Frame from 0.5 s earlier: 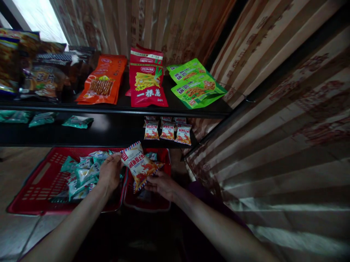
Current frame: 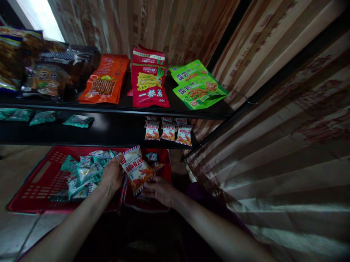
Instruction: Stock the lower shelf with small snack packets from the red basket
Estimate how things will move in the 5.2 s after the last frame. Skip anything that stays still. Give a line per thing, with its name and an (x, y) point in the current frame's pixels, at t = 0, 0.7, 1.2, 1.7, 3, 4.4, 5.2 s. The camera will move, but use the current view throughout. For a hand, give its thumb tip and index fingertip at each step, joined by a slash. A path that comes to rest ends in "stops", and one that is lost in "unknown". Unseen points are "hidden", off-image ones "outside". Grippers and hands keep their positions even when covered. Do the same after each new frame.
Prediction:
white and orange snack packet with striped edges: (138, 170) (143, 178) (144, 174) (150, 164) (147, 161) (145, 154) (129, 158)
right hand: (143, 182)/(143, 179) (150, 159)/(149, 160) (153, 157)/(154, 156) (161, 152)/(163, 151) (152, 155)/(152, 155) (150, 159)/(151, 155) (148, 160)/(148, 155)

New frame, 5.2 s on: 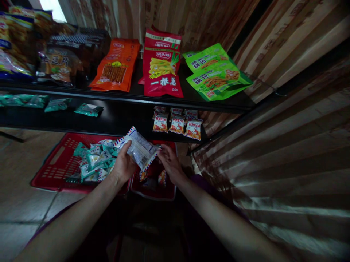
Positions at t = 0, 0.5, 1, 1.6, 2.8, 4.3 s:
white and orange snack packet with striped edges: (139, 148) (144, 150) (143, 150) (144, 150) (150, 166) (155, 152)
left hand: (134, 141)/(142, 140) (129, 141)/(133, 140) stops
right hand: (158, 151)/(158, 147) (156, 156)/(158, 155) (155, 158)/(157, 156) (160, 153)/(162, 152) (158, 149)/(158, 148) (161, 148)/(158, 149)

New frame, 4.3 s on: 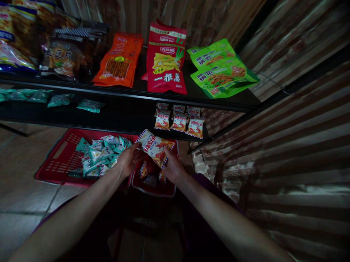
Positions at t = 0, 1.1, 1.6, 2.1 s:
white and orange snack packet with striped edges: (156, 148) (147, 145) (139, 144) (147, 138)
left hand: (139, 145)/(140, 145) (146, 151)/(146, 148) (136, 148)/(135, 145) (145, 145)/(146, 139)
right hand: (163, 145)/(160, 146) (156, 151)/(157, 149) (146, 152)/(148, 150) (151, 148)/(154, 145)

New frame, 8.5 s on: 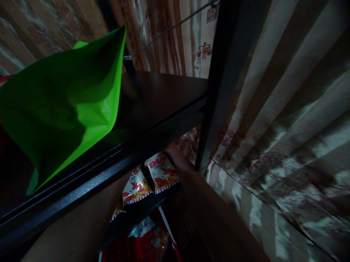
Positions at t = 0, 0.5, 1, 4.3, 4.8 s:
white and orange snack packet with striped edges: (135, 187) (135, 187) (135, 187) (135, 187) (127, 187)

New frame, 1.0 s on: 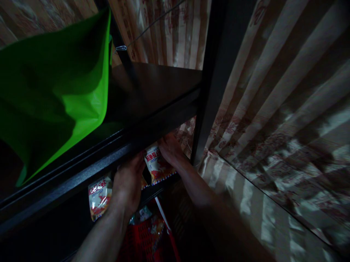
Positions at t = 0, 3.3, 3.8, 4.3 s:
left hand: (137, 153)/(142, 146) (152, 172)/(146, 162) (126, 199)/(123, 187) (130, 190)/(123, 177)
right hand: (158, 132)/(156, 129) (156, 137)/(154, 130) (122, 162)/(118, 157) unknown

